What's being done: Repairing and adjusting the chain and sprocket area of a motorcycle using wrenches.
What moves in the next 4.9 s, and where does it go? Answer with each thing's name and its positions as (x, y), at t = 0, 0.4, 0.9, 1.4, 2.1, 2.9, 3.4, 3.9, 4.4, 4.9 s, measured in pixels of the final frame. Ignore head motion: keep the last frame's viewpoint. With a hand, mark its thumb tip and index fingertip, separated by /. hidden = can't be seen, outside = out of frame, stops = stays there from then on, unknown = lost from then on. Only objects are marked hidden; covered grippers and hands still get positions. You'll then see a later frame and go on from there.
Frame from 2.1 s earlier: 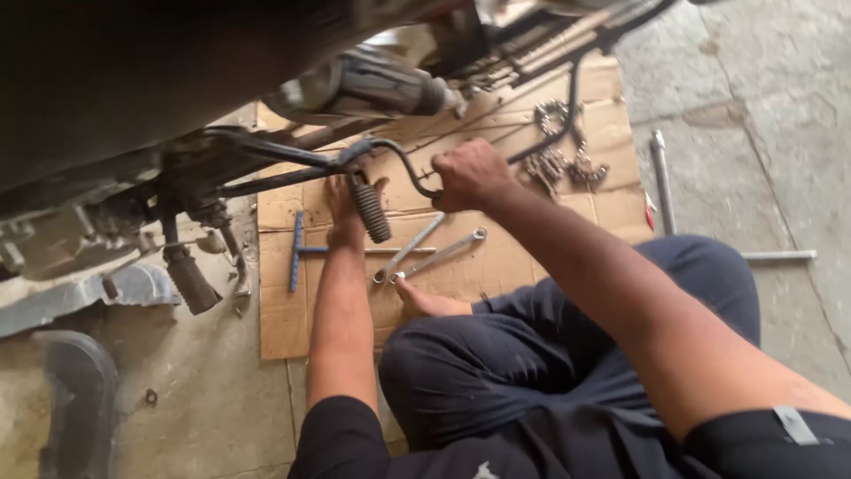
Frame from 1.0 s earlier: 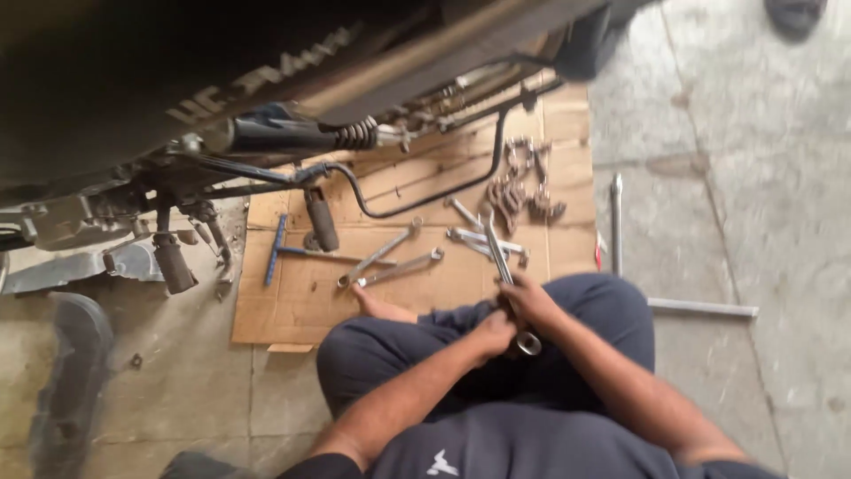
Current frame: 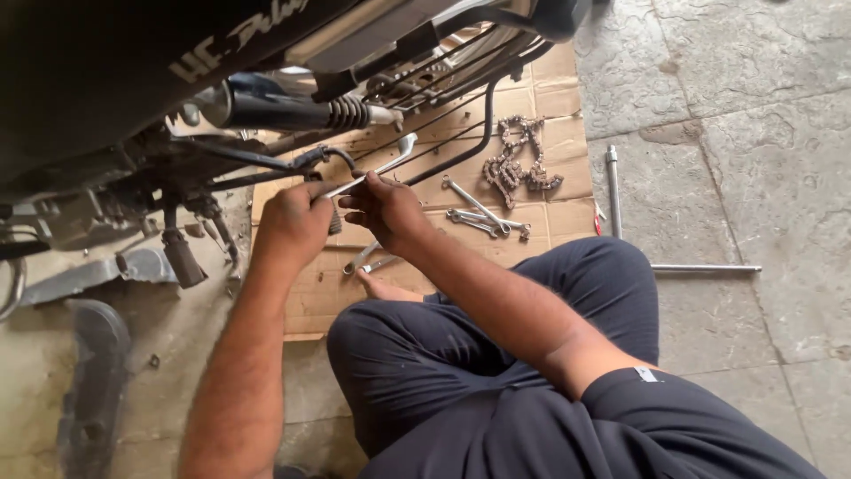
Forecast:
large silver offset ring wrench: (359, 180) (359, 132) (374, 85) (375, 93) (364, 101) (361, 105) (340, 120) (349, 124) (350, 126) (344, 123)
left hand: (326, 194)/(335, 182) (327, 141)/(333, 136) (352, 79)/(353, 74) (348, 100)/(344, 87) (316, 123)/(312, 110) (335, 109)/(267, 96) (328, 108)/(262, 113) (351, 101)/(328, 93) (351, 100)/(326, 88) (352, 98)/(328, 82)
right hand: (372, 172)/(351, 174) (369, 126)/(354, 136) (378, 91)/(367, 93) (375, 99)/(368, 104) (341, 99)/(352, 106) (348, 98)/(342, 112) (372, 156)/(365, 149) (319, 227)/(293, 207) (385, 219)/(338, 182) (337, 235)/(301, 231)

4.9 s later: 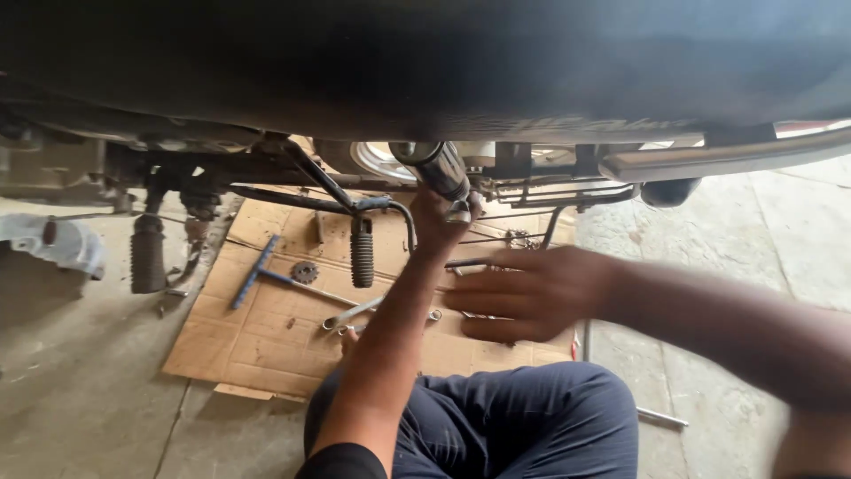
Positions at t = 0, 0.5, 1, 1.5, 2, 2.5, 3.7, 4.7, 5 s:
large silver offset ring wrench: (461, 210) (463, 212) (464, 213) (465, 215) (489, 230) (551, 299) (554, 214) (569, 198) (582, 200)
left hand: (480, 194)/(462, 172) (476, 189)/(460, 165) (475, 196)/(457, 173) (485, 203)/(470, 185) (489, 245)/(476, 232) (551, 356)/(541, 347) (494, 196)/(507, 130) (472, 162)/(491, 138) (467, 160)/(489, 138)
right hand: (486, 332)/(461, 320) (426, 273)/(388, 249) (463, 291)/(429, 288) (546, 346)/(546, 300) (532, 372)/(531, 356) (555, 338)/(526, 338) (523, 211)/(521, 212) (613, 203)/(596, 203) (609, 202)/(598, 202)

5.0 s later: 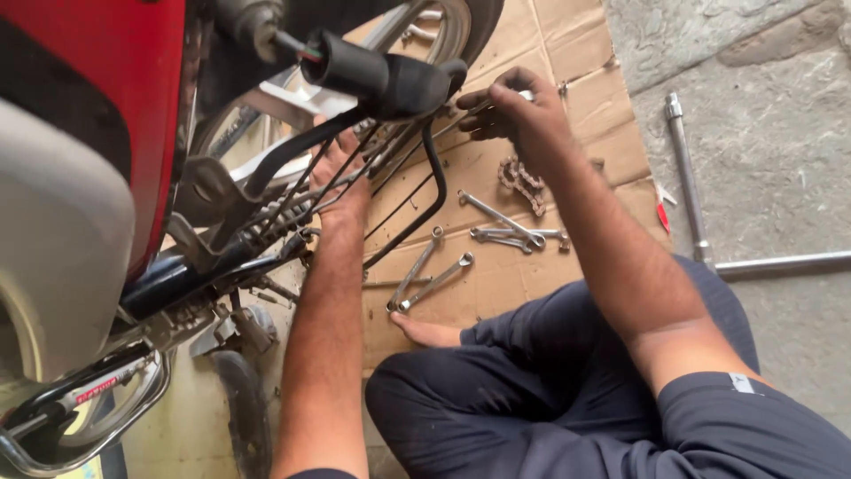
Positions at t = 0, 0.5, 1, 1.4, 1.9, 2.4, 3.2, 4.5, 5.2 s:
large silver offset ring wrench: (448, 128) (446, 107) (444, 112) (451, 131) (445, 129) (457, 117) (482, 107) (451, 135) (462, 114)
left hand: (344, 154)/(336, 117) (341, 158)/(340, 114) (340, 159)/(335, 116) (360, 165)/(335, 118) (340, 159)/(332, 115) (378, 186)/(350, 175) (499, 111)/(493, 114) (360, 170)/(371, 162) (526, 193)/(505, 143)
right hand: (495, 88)/(494, 89) (494, 55)/(490, 55) (487, 77)/(488, 72) (515, 92)/(504, 95) (518, 78)/(505, 77) (534, 60)/(508, 71) (650, 55)/(592, 45) (582, 52)/(538, 76) (599, 53)/(536, 23)

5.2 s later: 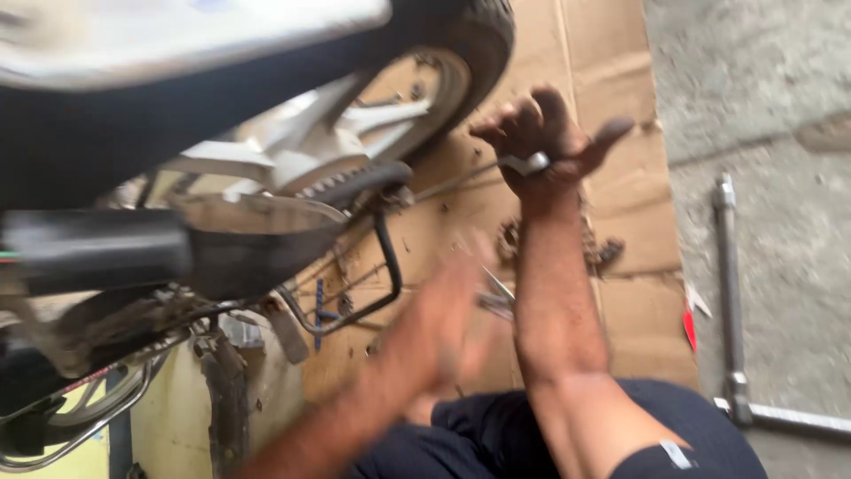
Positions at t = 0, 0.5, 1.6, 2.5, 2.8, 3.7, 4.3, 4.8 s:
large silver offset ring wrench: (445, 188) (444, 186) (436, 187) (445, 187) (442, 179) (443, 194) (427, 195) (411, 211)
left hand: (502, 318)/(482, 253) (485, 193)/(468, 181) (470, 190)/(465, 180) (480, 196)/(475, 183) (479, 184)/(478, 177) (475, 199)/(472, 188) (440, 191)/(433, 189) (437, 199)/(433, 196)
right hand: (634, 124)/(546, 89) (653, 131)/(565, 85) (635, 108)/(542, 54) (637, 104)/(565, 79) (629, 89)/(553, 81) (659, 97)/(585, 51) (653, 103)/(580, 63) (632, 107)/(531, 67)

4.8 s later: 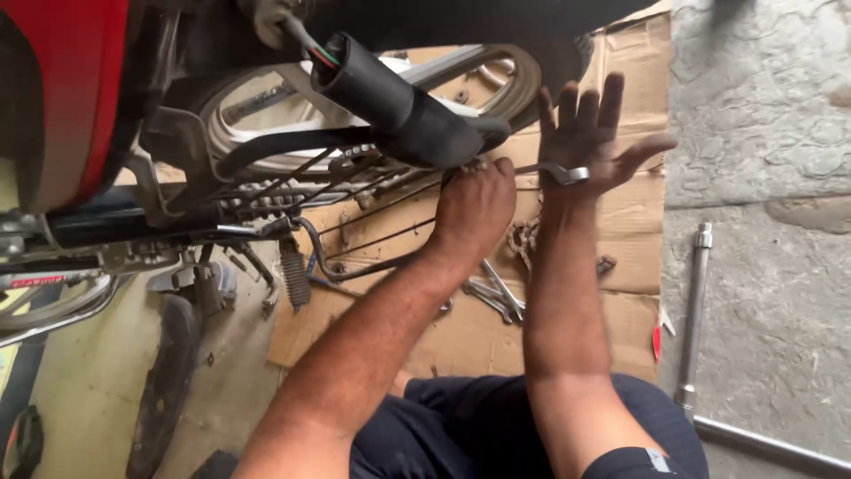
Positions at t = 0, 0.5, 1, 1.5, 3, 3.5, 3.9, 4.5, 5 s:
large silver offset ring wrench: (472, 174) (479, 176) (477, 171) (485, 168) (489, 167) (488, 165) (487, 157) (484, 164) (490, 176)
left hand: (495, 172)/(490, 170) (504, 225)/(511, 214) (473, 236)/(424, 175) (467, 198)/(437, 152) (439, 175)/(477, 149) (441, 171)/(478, 147) (440, 165)/(475, 141) (445, 174)/(483, 148) (425, 187)/(425, 174)
right hand: (674, 135)/(617, 76) (690, 136)/(630, 84) (697, 143)/(637, 89) (695, 136)/(637, 80) (729, 145)/(678, 55) (735, 181)/(696, 124) (742, 124)/(684, 44) (611, 165)/(547, 142) (593, 167)/(580, 177)

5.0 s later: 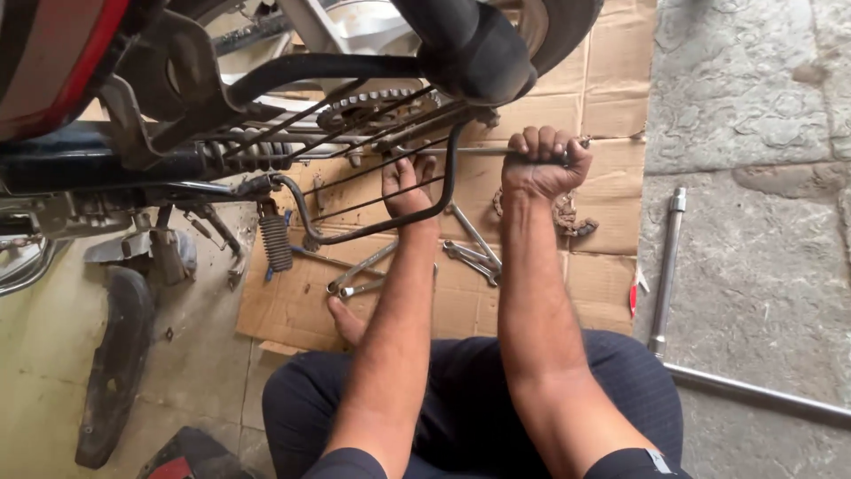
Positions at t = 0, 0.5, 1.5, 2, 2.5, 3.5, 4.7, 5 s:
large silver offset ring wrench: (472, 152) (483, 141) (497, 147) (487, 139) (483, 134) (484, 127) (480, 143) (483, 153)
left hand: (403, 161)/(404, 149) (447, 167)/(438, 146) (434, 154)/(455, 125) (427, 152)/(445, 122) (427, 148)/(441, 123) (437, 146)/(459, 118) (433, 144)/(424, 132) (430, 151)/(433, 139)
right hand: (575, 145)/(562, 154) (601, 126)/(588, 108) (666, 130)/(638, 75) (672, 125)/(651, 73) (662, 132)/(633, 82) (686, 86)/(627, 50) (588, 128)/(571, 143) (588, 136)/(574, 151)

